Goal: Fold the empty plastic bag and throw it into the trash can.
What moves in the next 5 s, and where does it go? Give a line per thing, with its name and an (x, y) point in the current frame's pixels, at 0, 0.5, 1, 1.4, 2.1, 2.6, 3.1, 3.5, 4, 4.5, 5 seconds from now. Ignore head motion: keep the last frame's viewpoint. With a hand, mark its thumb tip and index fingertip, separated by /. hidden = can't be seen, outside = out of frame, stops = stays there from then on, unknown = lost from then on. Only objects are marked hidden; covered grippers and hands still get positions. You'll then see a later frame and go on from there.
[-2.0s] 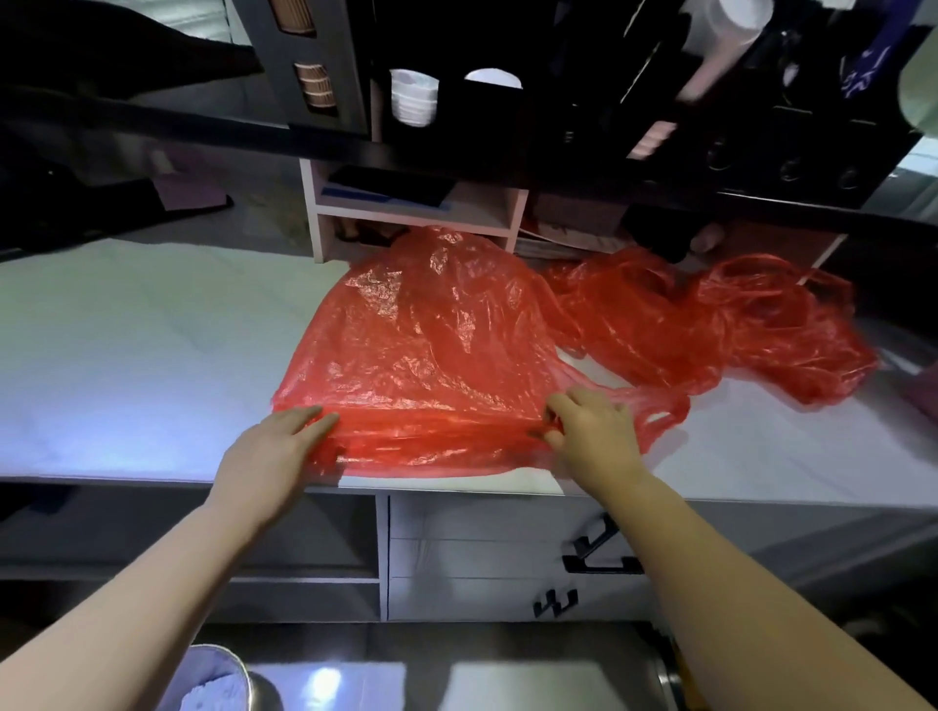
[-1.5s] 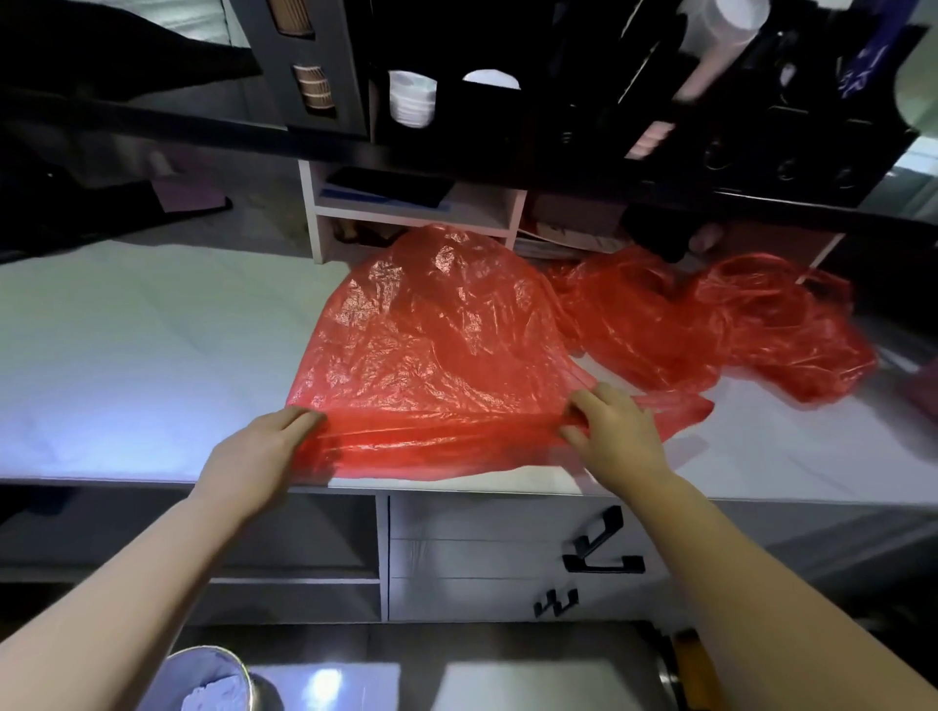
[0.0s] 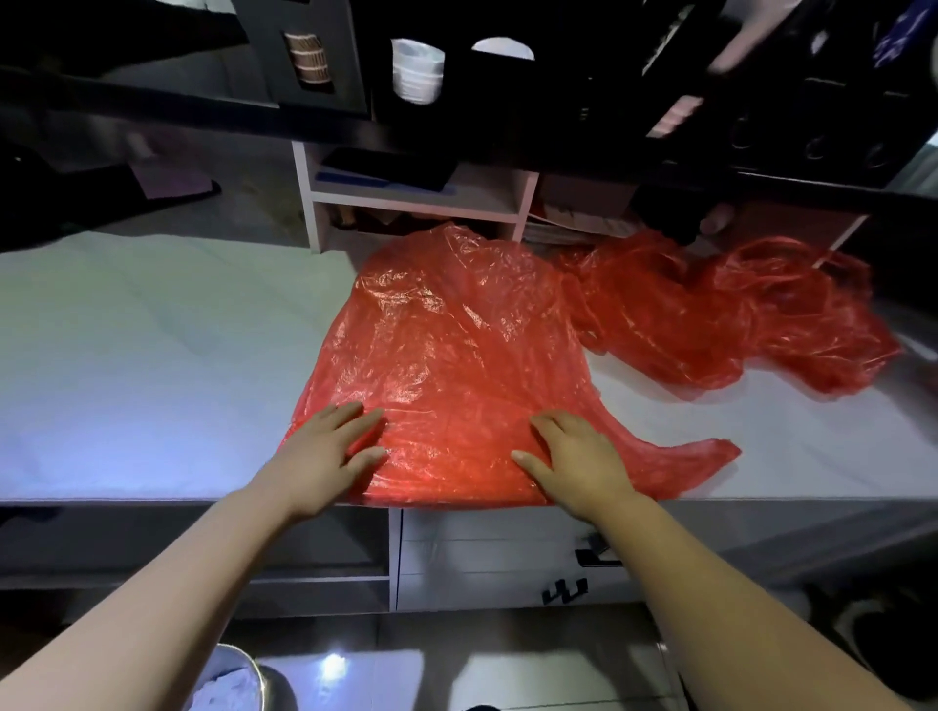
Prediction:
red plastic bag: (451, 374) (445, 372) (437, 371) (418, 368) (400, 383) (401, 357) (416, 358) (414, 375) (416, 367) (412, 383) (414, 377)
left hand: (396, 445)/(380, 406) (364, 325)/(368, 329) (358, 270)/(330, 271) (349, 252)/(342, 264) (304, 237)/(302, 247) (291, 220)/(289, 230) (313, 222)/(307, 228) (298, 251)/(294, 260) (331, 278)/(327, 290) (343, 306)/(332, 282) (347, 307)/(323, 292)
right hand: (514, 449)/(530, 412) (485, 296)/(489, 286) (435, 273)/(435, 260) (458, 277)/(440, 259) (473, 261)/(504, 268) (492, 229)/(536, 254) (510, 230)/(542, 240) (510, 246)/(531, 247) (377, 268)/(382, 252) (423, 304)/(443, 280) (437, 304)/(456, 261)

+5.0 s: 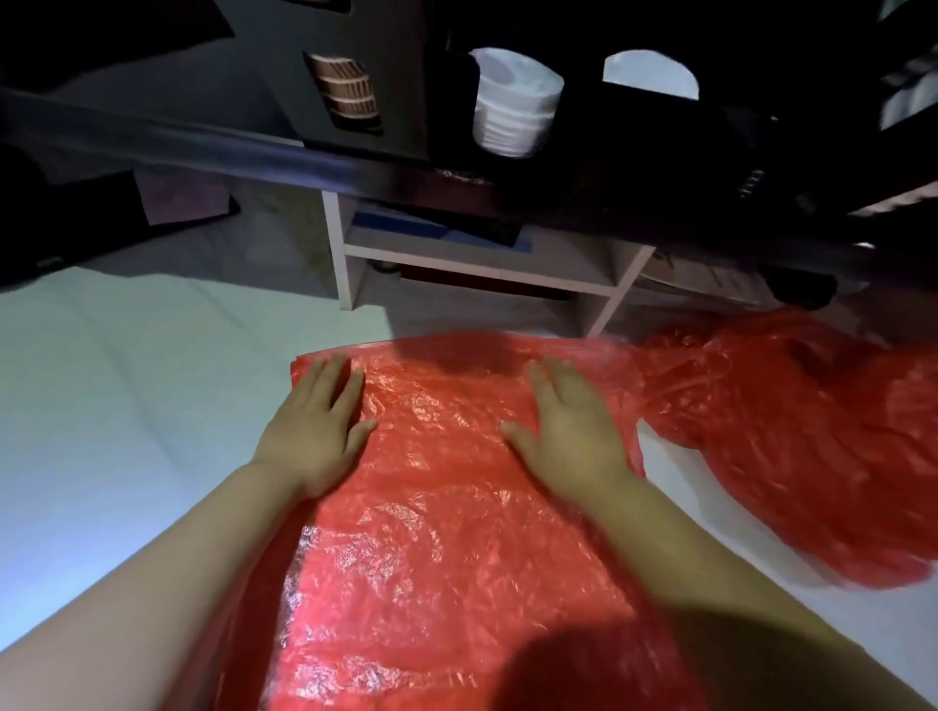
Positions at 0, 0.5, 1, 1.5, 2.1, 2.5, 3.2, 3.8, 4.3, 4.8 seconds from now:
red plastic bag: (462, 520) (465, 499) (455, 510) (464, 510) (460, 506) (455, 518) (482, 549) (502, 599) (482, 541) (437, 487)
left hand: (380, 414)/(352, 372) (342, 435)/(337, 406) (340, 497)/(335, 426) (336, 500)/(306, 482) (320, 599)/(322, 534) (311, 614)/(326, 523) (339, 654)/(323, 627) outside (295, 573)/(297, 590) (283, 512)/(286, 509)
right hand: (500, 419)/(530, 354) (436, 452)/(456, 388) (491, 510)/(521, 435) (411, 567)/(448, 501) (334, 574)/(368, 498) (509, 638)/(539, 547) (558, 705)/(580, 597) outside/(582, 682) (570, 553)/(619, 527) (434, 520)/(465, 488)

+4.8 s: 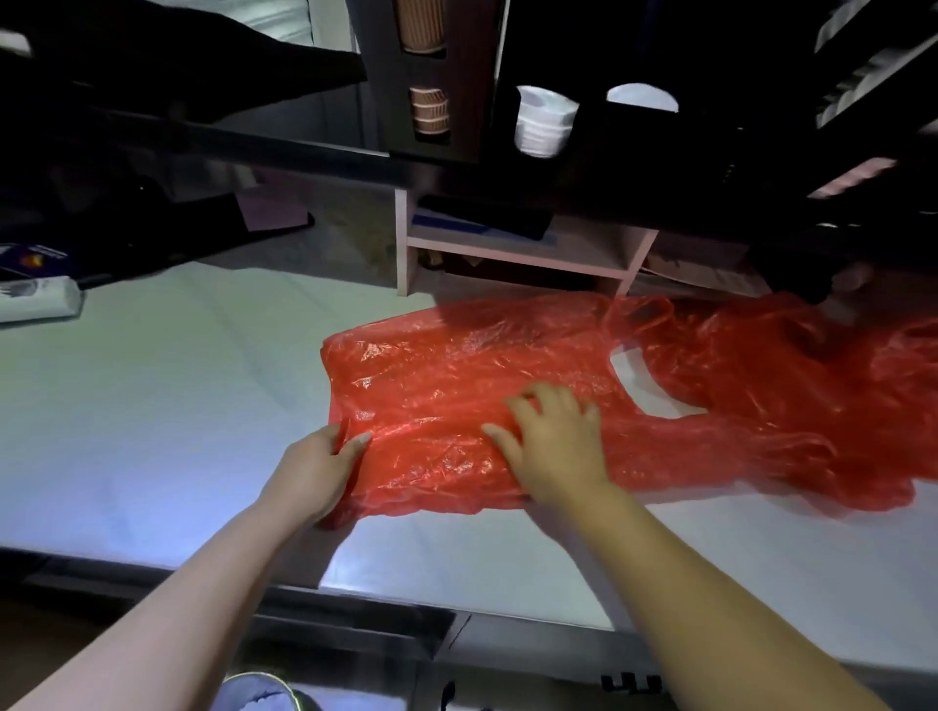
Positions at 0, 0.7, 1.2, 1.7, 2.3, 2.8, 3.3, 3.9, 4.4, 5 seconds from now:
left hand: (365, 425)/(362, 432) (363, 440)/(353, 416) (379, 480)/(374, 420) (387, 485)/(379, 422) (366, 530)/(367, 498) (344, 491)/(345, 452) (339, 431)/(324, 427) (318, 420)/(300, 384) (369, 434)/(364, 419) (361, 446)/(365, 400)
right hand: (485, 423)/(506, 415) (413, 492)/(422, 433) (430, 490)/(443, 426) (589, 467)/(612, 423) (460, 544)/(467, 465) (501, 458)/(493, 439) (477, 393)/(513, 381) (452, 408)/(489, 405) (387, 435)/(411, 383) (538, 454)/(552, 405)

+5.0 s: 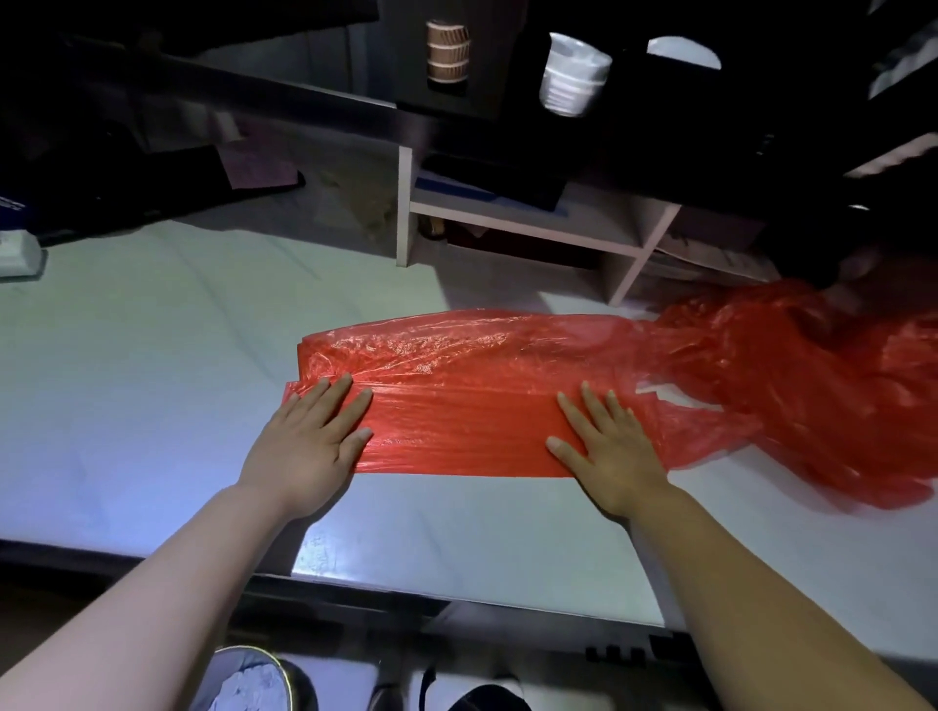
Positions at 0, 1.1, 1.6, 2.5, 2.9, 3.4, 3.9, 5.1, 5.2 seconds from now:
red plastic bag: (484, 396) (492, 418) (466, 416) (491, 424) (486, 437) (499, 436) (465, 394) (505, 473) (506, 459)
left hand: (361, 428)/(363, 377) (331, 459)/(344, 445) (324, 404)/(284, 365) (356, 433)/(363, 382) (356, 440)/(368, 388) (364, 442)/(363, 389) (349, 451)/(328, 414) (466, 601)/(480, 556) (471, 584)/(478, 551)
right hand: (548, 438)/(560, 387) (498, 411)/(508, 413) (487, 376)/(527, 358) (391, 411)/(404, 358) (443, 441)/(458, 387) (558, 428)/(572, 376) (448, 475)/(449, 426) (544, 593)/(520, 544) (552, 569)/(528, 538)

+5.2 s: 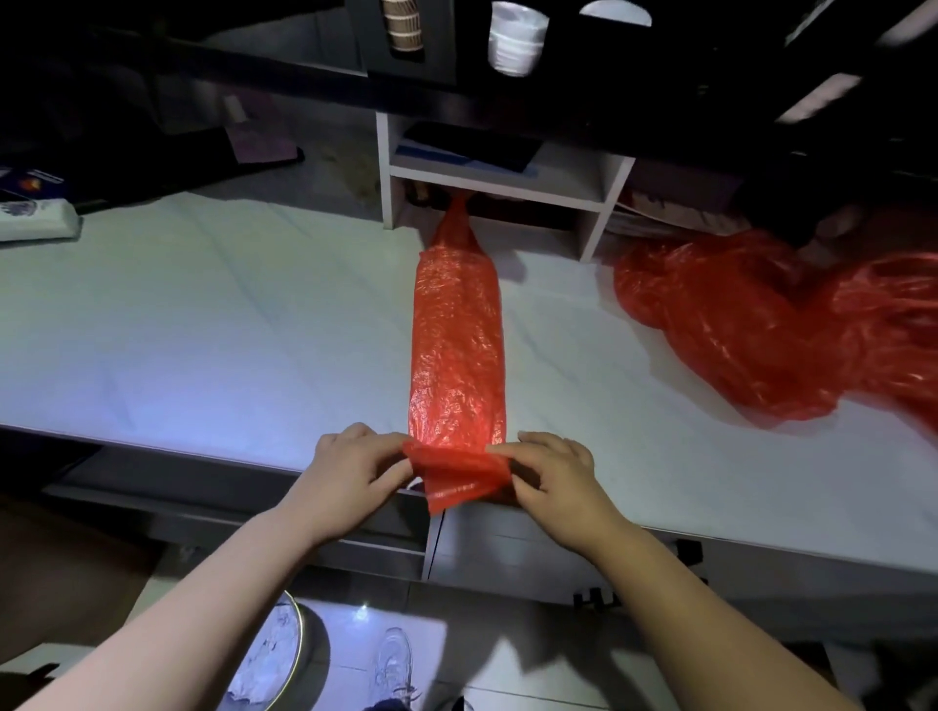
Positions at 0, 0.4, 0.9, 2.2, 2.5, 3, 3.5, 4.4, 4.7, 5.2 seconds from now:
red plastic bag: (457, 374) (462, 354) (477, 343) (486, 355) (487, 371) (490, 366) (489, 369) (487, 370) (480, 378) (478, 386)
left hand: (415, 460)/(433, 450) (436, 404)/(418, 402) (448, 402)/(471, 372) (467, 399)/(465, 386) (463, 383)/(445, 371) (483, 392)/(476, 374) (478, 396)/(477, 356) (459, 385)/(450, 384) (457, 383)/(450, 328) (452, 392)/(470, 355)
right hand: (497, 468)/(479, 445) (489, 412)/(508, 447) (490, 414)/(518, 381) (508, 380)/(506, 395) (510, 394)/(535, 378) (509, 409)/(501, 363) (507, 408)/(506, 363) (503, 383)/(516, 359) (501, 390)/(523, 329) (500, 399)/(487, 359)

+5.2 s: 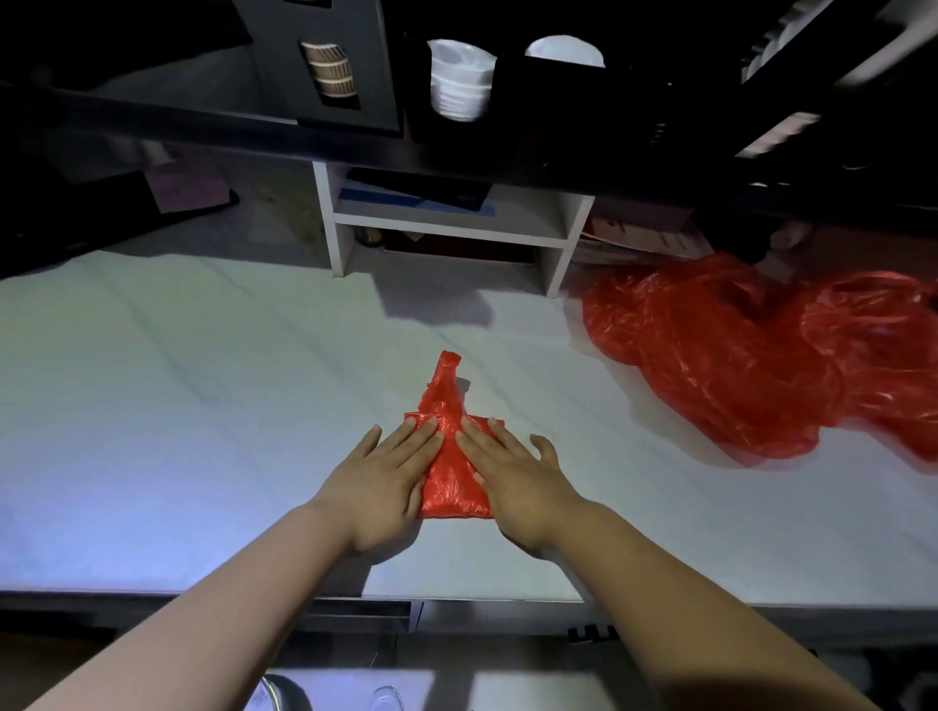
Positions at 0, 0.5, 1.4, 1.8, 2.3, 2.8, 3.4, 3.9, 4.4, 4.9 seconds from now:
red plastic bag: (451, 459) (455, 472) (449, 424) (441, 425) (441, 425) (442, 433) (416, 514) outside outside outside
left hand: (423, 477)/(440, 422) (430, 499)/(443, 431) (424, 425)/(422, 378) (439, 431)/(443, 406) (432, 433)/(431, 422) (444, 485)/(439, 456) (400, 576)/(411, 542) outside outside outside
right hand: (477, 470)/(459, 424) (469, 530)/(465, 448) (469, 417)/(476, 383) (458, 424)/(457, 387) (454, 429)/(458, 389) (460, 443)/(457, 403) (441, 520)/(431, 469) outside/(306, 708) outside outside

